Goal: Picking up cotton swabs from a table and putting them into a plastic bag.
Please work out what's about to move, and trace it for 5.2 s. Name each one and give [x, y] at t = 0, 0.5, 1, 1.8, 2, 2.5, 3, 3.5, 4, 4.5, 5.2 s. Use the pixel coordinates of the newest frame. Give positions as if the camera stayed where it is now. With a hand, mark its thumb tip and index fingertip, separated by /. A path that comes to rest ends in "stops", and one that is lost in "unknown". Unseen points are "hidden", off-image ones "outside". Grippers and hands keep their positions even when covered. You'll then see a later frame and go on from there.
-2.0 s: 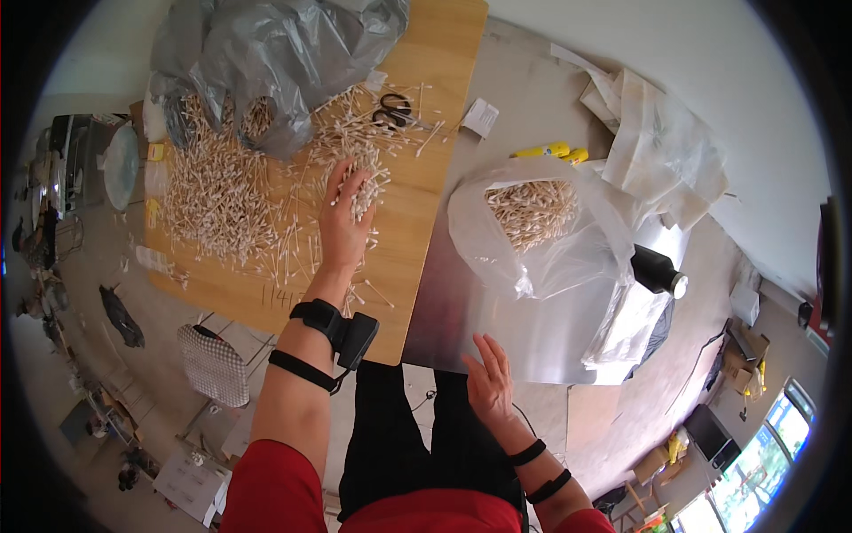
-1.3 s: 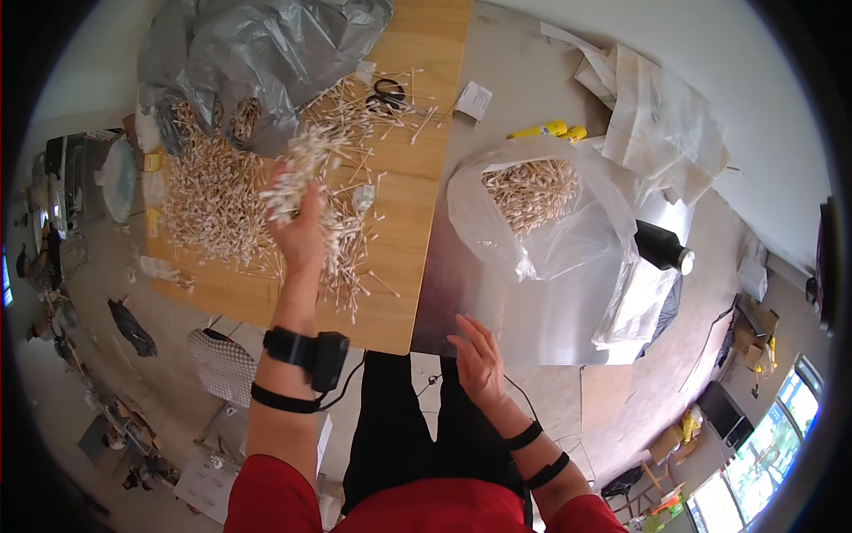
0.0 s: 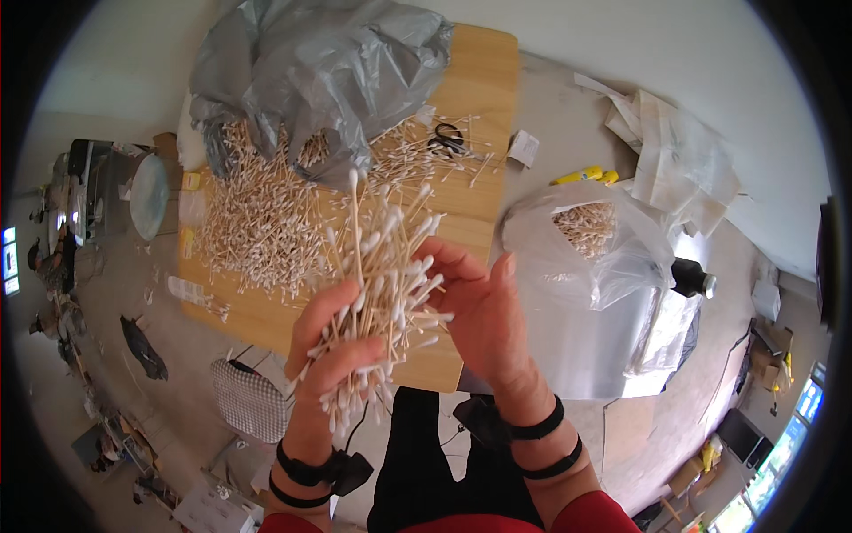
large bunch of cotton swabs: [371, 306] [365, 312] [307, 315] [267, 311] [264, 314] [259, 322] [356, 300] [338, 288] [565, 337] [550, 282] hidden
few cotton swabs: hidden hidden [425, 257] [394, 244] [387, 249] hidden hidden hidden hidden hidden hidden
left hand: [392, 349]/[372, 345] [376, 384]/[375, 386] [307, 364]/[277, 349] [295, 341]/[255, 343] [287, 345]/[247, 343] [268, 354]/[228, 305] [365, 311]/[344, 278] [329, 305]/[327, 276] [556, 325]/[572, 325] [553, 245]/[553, 246] [505, 212]/[498, 211]
right hand: [498, 252]/[417, 247] [448, 293]/[417, 230] [466, 250]/[431, 230] [440, 243]/[419, 224] [426, 251]/[407, 241] [380, 293]/[377, 288] [449, 349]/[443, 341] [558, 317]/[600, 284] [523, 344]/[550, 293] [615, 308]/[628, 284] [648, 283]/[651, 264]

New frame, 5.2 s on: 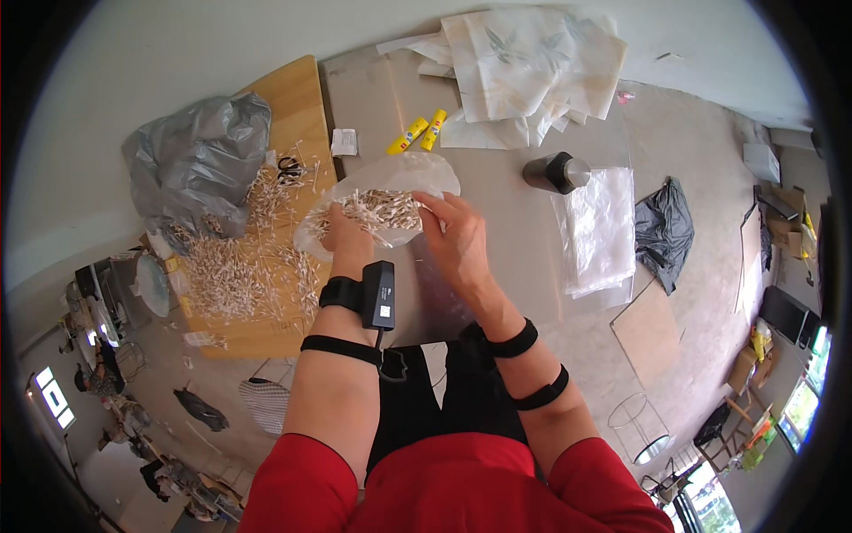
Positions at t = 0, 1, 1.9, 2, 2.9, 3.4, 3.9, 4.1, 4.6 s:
small crumpled white scrap: [296, 241] [296, 241] [296, 241] [296, 241] [303, 268] hidden hidden hidden hidden
left hand: [334, 202]/[342, 200] [339, 364]/[338, 362] [319, 304]/[308, 283] [316, 299]/[306, 278] [306, 438]/[306, 429] [286, 425]/[287, 416] unknown
right hand: [428, 212]/[422, 194] [418, 330]/[413, 318] [342, 297]/[337, 272] [339, 285]/[334, 262] [304, 272]/[305, 270] [516, 471]/[529, 467] [413, 433]/[421, 420] [377, 432]/[387, 416] [378, 465]/[382, 455]

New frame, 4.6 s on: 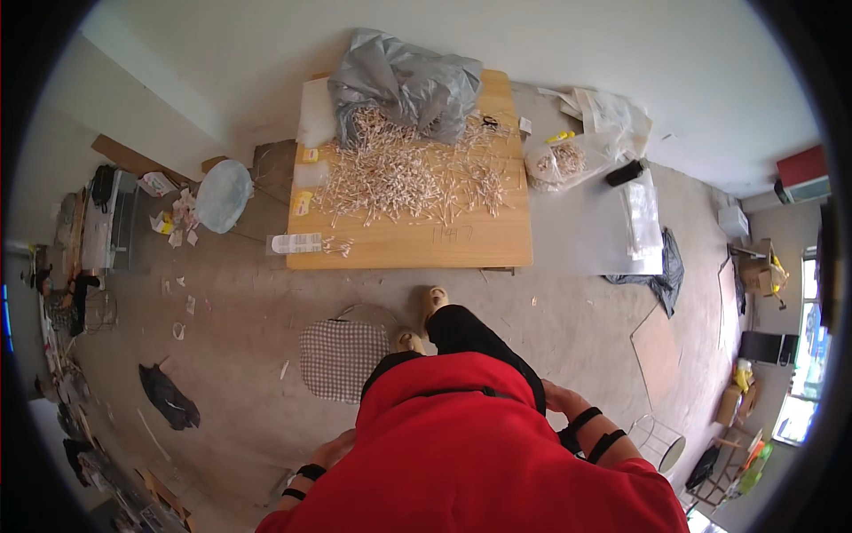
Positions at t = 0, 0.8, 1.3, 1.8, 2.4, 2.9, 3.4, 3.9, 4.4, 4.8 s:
clear plastic bag of cotton swabs: [564, 161] [564, 161] [564, 161] [564, 161] [564, 161] [564, 161] [564, 161] [564, 161] [563, 164] [563, 188]
stool with checkered seat: [343, 360] [343, 360] [343, 360] [343, 360] [334, 347] [350, 328] hidden hidden hidden hidden
right hand: [519, 391]/[512, 389] [508, 354]/[503, 358] [481, 334]/[472, 330] [383, 311]/[385, 312] [352, 360]/[356, 352] [362, 332]/[364, 333] [359, 317]/[369, 314] [384, 258]/[390, 254] [549, 171]/[555, 171] [602, 174]/[604, 175]

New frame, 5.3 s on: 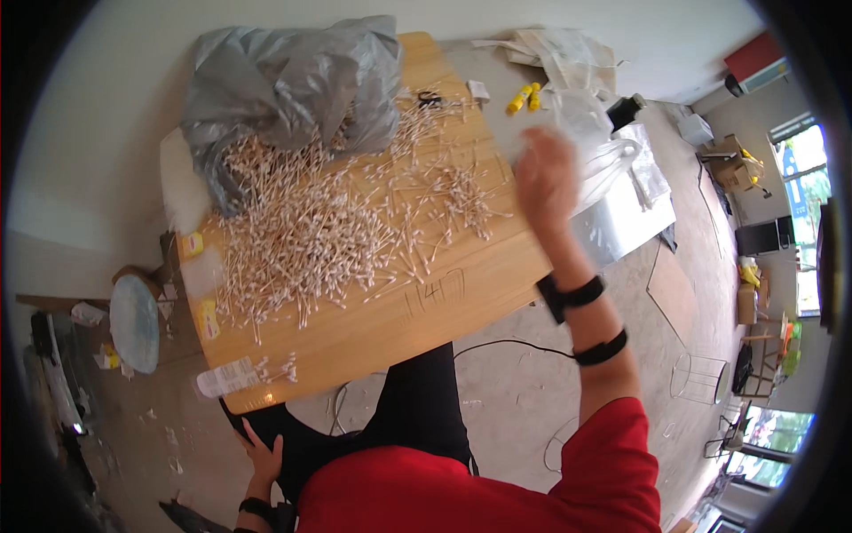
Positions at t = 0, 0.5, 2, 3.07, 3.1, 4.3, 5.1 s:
small pinch of cotton swabs: hidden hidden hidden hidden hidden [413, 225] [442, 264]
left hand: [278, 441]/[240, 420] [273, 418]/[252, 397] [326, 318]/[302, 292] stops
right hand: [533, 157]/[529, 142] [353, 258]/[366, 220] [474, 245]/[473, 235] [458, 183]/[457, 178] [453, 176]/[452, 172] [415, 230]/[422, 230] [448, 265]/[438, 270]

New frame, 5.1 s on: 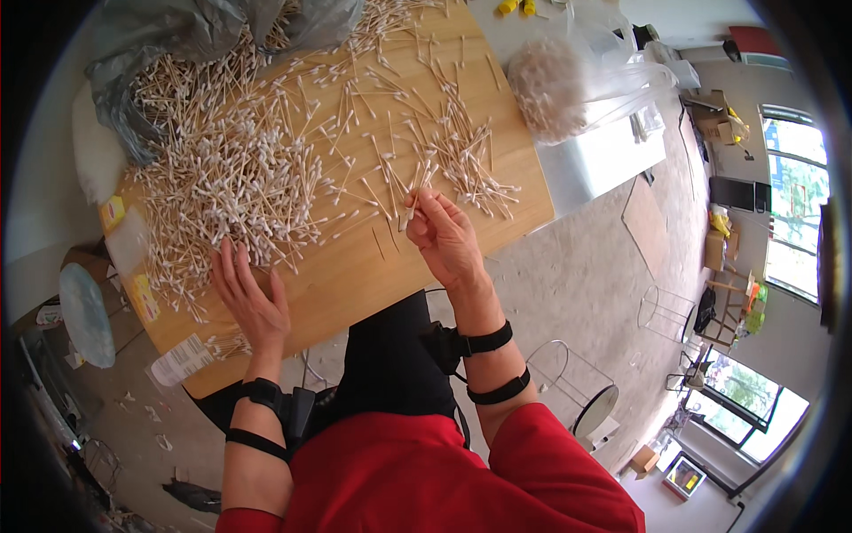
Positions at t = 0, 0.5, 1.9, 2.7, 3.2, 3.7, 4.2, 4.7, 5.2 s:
small pinch of cotton swabs: [418, 191] [349, 210] hidden hidden hidden hidden hidden hidden hidden
right hand: [427, 192]/[412, 199] [371, 194]/[362, 196] [384, 202]/[389, 198] [442, 217]/[446, 205] stops

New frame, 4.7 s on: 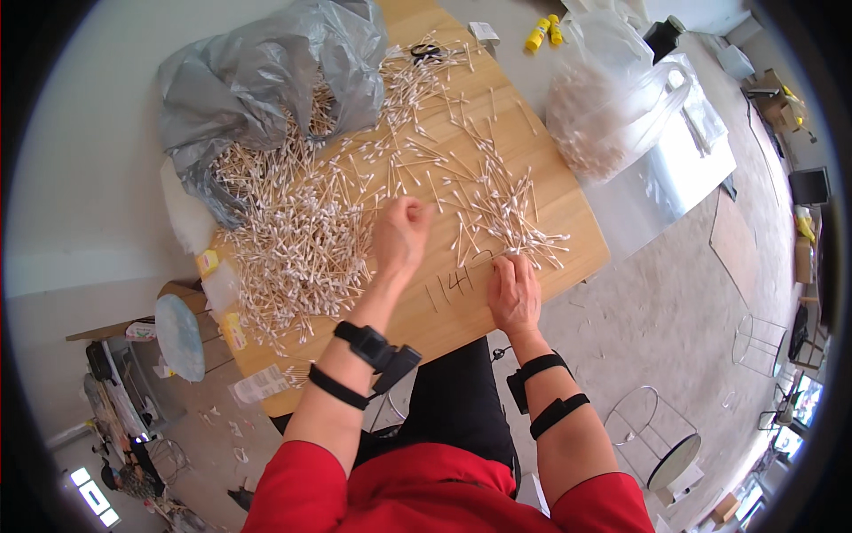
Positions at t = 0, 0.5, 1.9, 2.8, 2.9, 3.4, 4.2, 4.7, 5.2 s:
left hand: [424, 208]/[418, 206] [419, 195]/[415, 195] [373, 192]/[372, 175] [371, 196]/[388, 161] [393, 209]/[400, 173] [402, 160]/[419, 131] [426, 189]/[410, 148] [431, 341]/[433, 308] [434, 343]/[439, 316]
right hand: [498, 273]/[498, 263] [496, 273]/[497, 261] [501, 274]/[502, 263] [499, 272]/[499, 266] [498, 272]/[498, 266] [497, 277]/[498, 265] [492, 281]/[494, 265] [473, 258]/[468, 246] [422, 76]/[446, 48]

